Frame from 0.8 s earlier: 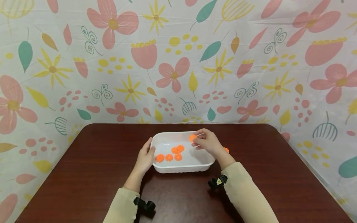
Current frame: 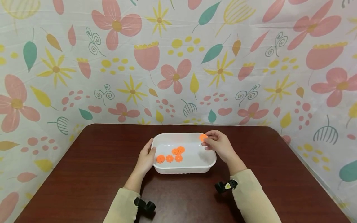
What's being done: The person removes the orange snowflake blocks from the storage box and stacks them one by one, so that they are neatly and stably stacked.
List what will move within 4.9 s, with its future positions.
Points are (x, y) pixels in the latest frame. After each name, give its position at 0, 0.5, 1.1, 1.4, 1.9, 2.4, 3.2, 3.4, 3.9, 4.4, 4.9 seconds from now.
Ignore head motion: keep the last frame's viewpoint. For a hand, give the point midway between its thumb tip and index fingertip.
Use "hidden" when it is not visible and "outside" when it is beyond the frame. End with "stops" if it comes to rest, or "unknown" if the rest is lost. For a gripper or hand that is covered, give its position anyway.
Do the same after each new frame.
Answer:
orange snowflake block: (204, 138) (210, 139) (215, 140) (219, 140) (222, 140) (224, 143) (227, 147) (227, 148) stops
right hand: (210, 136) (218, 138) (223, 139) (226, 139) (229, 140) (232, 143) (236, 146) (237, 147) stops

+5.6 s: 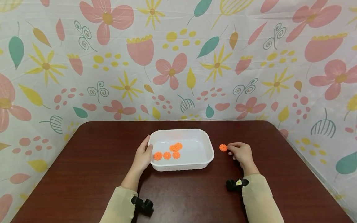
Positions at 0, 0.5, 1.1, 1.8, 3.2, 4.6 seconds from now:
right hand: (234, 145) (233, 141) (218, 135) (197, 136) (186, 144) (182, 149)

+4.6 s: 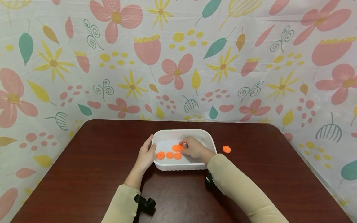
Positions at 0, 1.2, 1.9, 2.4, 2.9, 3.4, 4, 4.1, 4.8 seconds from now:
orange snowflake block: (181, 147) (182, 144) (185, 142) (190, 139) (195, 137) (202, 135) (209, 137) (210, 137) (219, 140)
right hand: (185, 149) (187, 146) (189, 143) (194, 140) (199, 139) (206, 137) (214, 138) (215, 138) (224, 140)

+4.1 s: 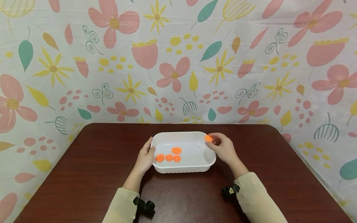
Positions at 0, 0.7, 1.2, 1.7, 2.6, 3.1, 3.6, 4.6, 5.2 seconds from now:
orange snowflake block: (209, 139) (217, 141) (225, 141) (227, 145) (227, 148) stops
right hand: (213, 139) (222, 141) (230, 142) (233, 145) (232, 148) (231, 149) (231, 149) (224, 139) (212, 139)

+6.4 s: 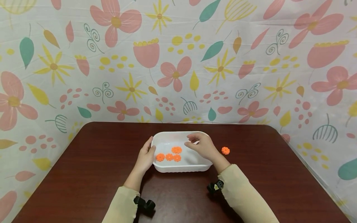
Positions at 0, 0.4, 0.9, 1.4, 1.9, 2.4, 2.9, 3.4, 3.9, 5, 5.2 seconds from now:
orange snowflake block: (178, 150) (178, 150) (178, 150) (178, 150) (178, 149) (177, 150) (178, 150) (178, 149) (180, 146) (186, 142) (187, 141)
right hand: (191, 141) (186, 142) (184, 145) (184, 149) (183, 151) (183, 152) (183, 152) (185, 148) (186, 144) (193, 141) (194, 139)

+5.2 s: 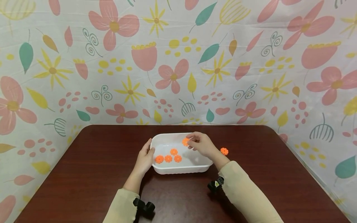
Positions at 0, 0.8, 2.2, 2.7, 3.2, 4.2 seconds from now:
orange snowflake block: (186, 142) (194, 139) (211, 141) (216, 142) (222, 143) (226, 147)
right hand: (192, 140) (201, 137) (218, 139) (224, 140) (230, 142) (235, 145)

